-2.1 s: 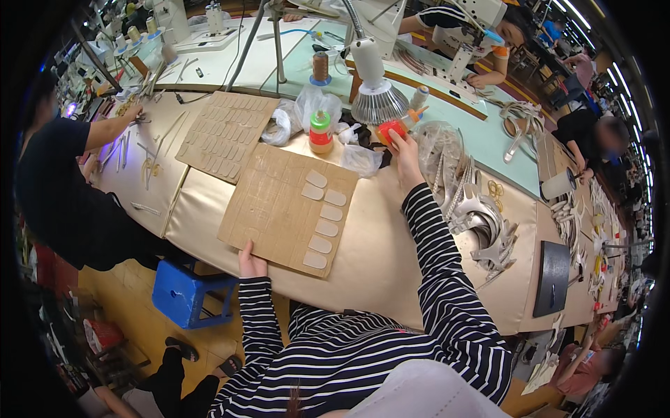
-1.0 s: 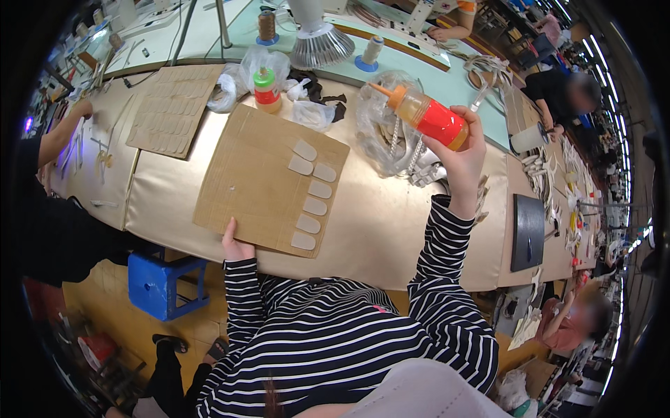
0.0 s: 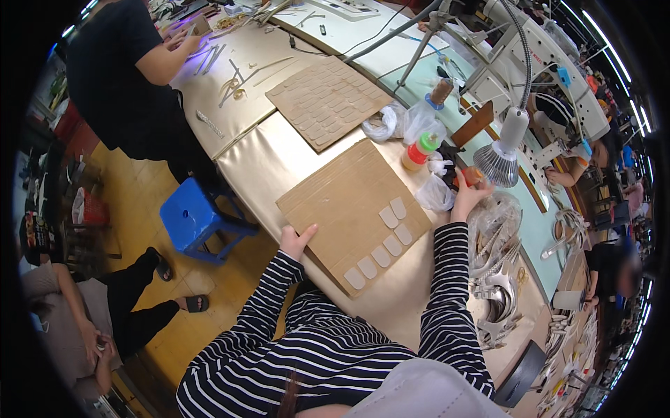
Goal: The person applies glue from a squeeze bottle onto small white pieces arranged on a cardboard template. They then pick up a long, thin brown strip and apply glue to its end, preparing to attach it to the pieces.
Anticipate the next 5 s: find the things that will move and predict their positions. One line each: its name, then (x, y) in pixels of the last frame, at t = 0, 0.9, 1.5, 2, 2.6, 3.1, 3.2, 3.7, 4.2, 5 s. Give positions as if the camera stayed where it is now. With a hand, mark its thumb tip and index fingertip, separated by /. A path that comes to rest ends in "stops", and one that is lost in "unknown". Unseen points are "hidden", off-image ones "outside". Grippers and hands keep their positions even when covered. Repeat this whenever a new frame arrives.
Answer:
green-capped glue bottle: (419, 153) (414, 154) (416, 159) (406, 303) (403, 313) (406, 311) (408, 313) (411, 318) (401, 298) (398, 300)
left hand: (316, 227)/(313, 225) (305, 225)/(299, 225) (311, 223)/(285, 205) (388, 254)/(396, 242) (373, 257)/(368, 256) (377, 265)/(375, 272) (382, 271)/(382, 279) (375, 258)/(376, 276) (374, 269)/(376, 257) (363, 250)/(373, 257)
right hand: (465, 172)/(487, 177) (409, 163)/(426, 148) (413, 167)/(423, 153) (433, 304)/(387, 286) (432, 302)/(381, 304) (424, 293)/(377, 319) (426, 294)/(381, 319) (438, 304)/(385, 318) (392, 316)/(412, 277) (394, 319)/(401, 277)

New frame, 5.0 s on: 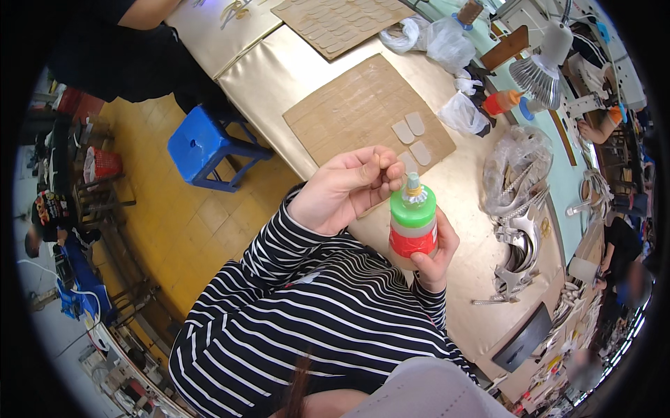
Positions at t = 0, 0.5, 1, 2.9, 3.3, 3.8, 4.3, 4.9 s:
green-capped glue bottle: (414, 226) (416, 220) (402, 187) (430, 229) (424, 232) (432, 227) (433, 222) (423, 227)
left hand: (372, 154)/(386, 165) (404, 174)/(398, 166) (360, 140)/(357, 135) (434, 176)/(437, 169) (441, 188)/(445, 183) (422, 179)/(413, 187) (434, 187)/(448, 182) (425, 194)/(439, 187)
right hand: (407, 249)/(419, 199) (405, 239)/(432, 194) (399, 214)/(425, 185) (411, 245)/(452, 211) (415, 254)/(437, 210) (436, 251)/(438, 203) (418, 239)/(454, 202) (413, 241)/(444, 209)

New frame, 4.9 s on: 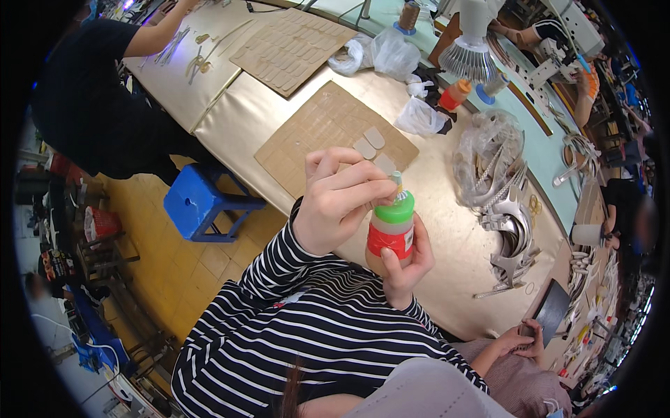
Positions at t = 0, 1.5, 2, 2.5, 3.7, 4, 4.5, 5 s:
green-capped glue bottle: (390, 232) (403, 249) (408, 251) (401, 253) (399, 263) (397, 274) (389, 249) (389, 256)
left hand: (375, 200)/(385, 191) (390, 194)/(394, 182) (391, 192)/(394, 181) (387, 198)/(392, 192) (391, 209)/(393, 204) (392, 229)/(389, 226) (380, 185)/(385, 174) (375, 189)/(374, 189)
right hand: (382, 247)/(409, 211) (435, 249)/(379, 230) (440, 236)/(378, 221) (435, 241)/(370, 227) (440, 257)/(372, 241) (433, 274)/(371, 249) (410, 228)/(351, 231) (403, 232)/(360, 249)

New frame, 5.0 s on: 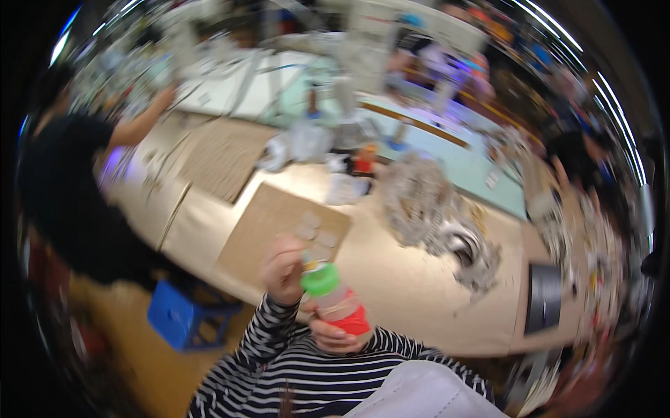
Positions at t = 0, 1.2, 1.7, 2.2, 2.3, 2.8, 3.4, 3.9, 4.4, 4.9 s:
green-capped glue bottle: (337, 306) (327, 309) (330, 308) (331, 306) (330, 303) (331, 300) (349, 271) (345, 280) (362, 272) (358, 278)
left hand: (308, 259)/(307, 259) (276, 280)/(276, 274) (278, 289)/(279, 281) (281, 291)/(284, 285) (281, 284)/(282, 277) (300, 271)/(293, 268) (314, 275)/(311, 272) (307, 267)/(307, 255) (315, 269)/(318, 265) (342, 262)/(367, 272)
right hand: (344, 285)/(309, 306) (335, 316)/(317, 290) (337, 316)/(323, 288) (336, 319)/(325, 285) (333, 314)/(325, 279) (329, 315)/(332, 274) (338, 289)/(359, 255) (337, 294)/(352, 259) (361, 282)/(372, 249) (359, 306)/(346, 263)

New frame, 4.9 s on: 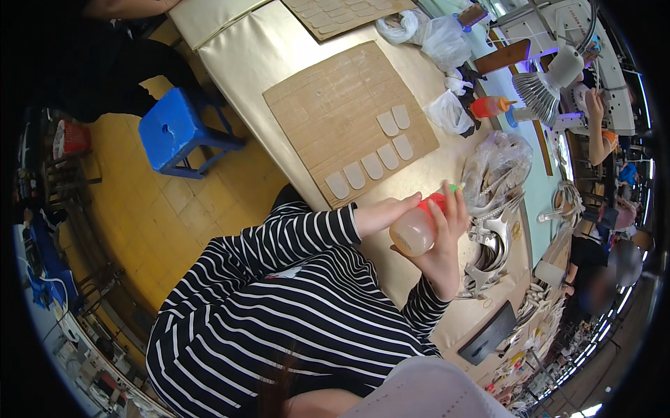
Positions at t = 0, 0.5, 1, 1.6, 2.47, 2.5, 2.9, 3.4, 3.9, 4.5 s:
green-capped glue bottle: (424, 222) (469, 209) (485, 213) (451, 224) (464, 254) (464, 253) (464, 251) (462, 249) (464, 250) (434, 256)
cardboard sheet with seven white pieces: (349, 122) (349, 122) (356, 123) (365, 134) (391, 116) (388, 108) (388, 147) (395, 149) (394, 163) (365, 153)
left hand: (419, 191)/(425, 213) (316, 109)/(309, 109) (281, 99)/(276, 73) (280, 126)/(287, 109) (310, 154)/(322, 126) (313, 159)/(324, 130) (303, 122)/(319, 122) (312, 111)/(328, 110) (324, 115)/(340, 117) (293, 97)/(295, 91)
right hand: (398, 244)/(429, 200) (459, 209)/(476, 189) (472, 206)/(483, 198) (425, 223)/(488, 213) (431, 261)/(472, 229) (430, 262)/(471, 228) (428, 257)/(469, 224) (425, 248)/(472, 216) (436, 253)/(474, 220) (485, 247)/(496, 242)

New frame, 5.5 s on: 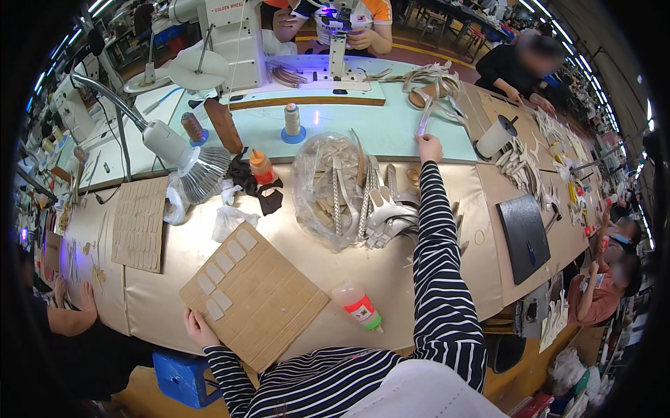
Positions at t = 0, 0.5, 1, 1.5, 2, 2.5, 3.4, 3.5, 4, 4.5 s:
green-capped glue bottle: (358, 305) (358, 305) (358, 305) (358, 305) (358, 305) (358, 305) (346, 298) (348, 296) (363, 276) (354, 278)
cardboard sheet with seven white pieces: (254, 296) (255, 295) (255, 294) (253, 296) (252, 299) (254, 298) (249, 288) (251, 286) (254, 289) (225, 291)
left hand: (195, 311)/(195, 309) (195, 311)/(195, 308) (196, 310)/(196, 309) (195, 311)/(195, 310) (193, 314)/(192, 315) (195, 313)/(194, 314) (187, 308)/(196, 294) (188, 305)/(199, 290) (191, 301)/(200, 293) (182, 300)/(180, 292)
right hand: (417, 135)/(423, 138) (422, 129)/(423, 130) (424, 133)/(424, 134) (419, 125)/(419, 125) (427, 124)/(428, 127) (409, 129)/(412, 132) (343, 313)/(359, 280) (345, 311)/(359, 280) (357, 291)/(373, 264) (341, 291)/(340, 254)

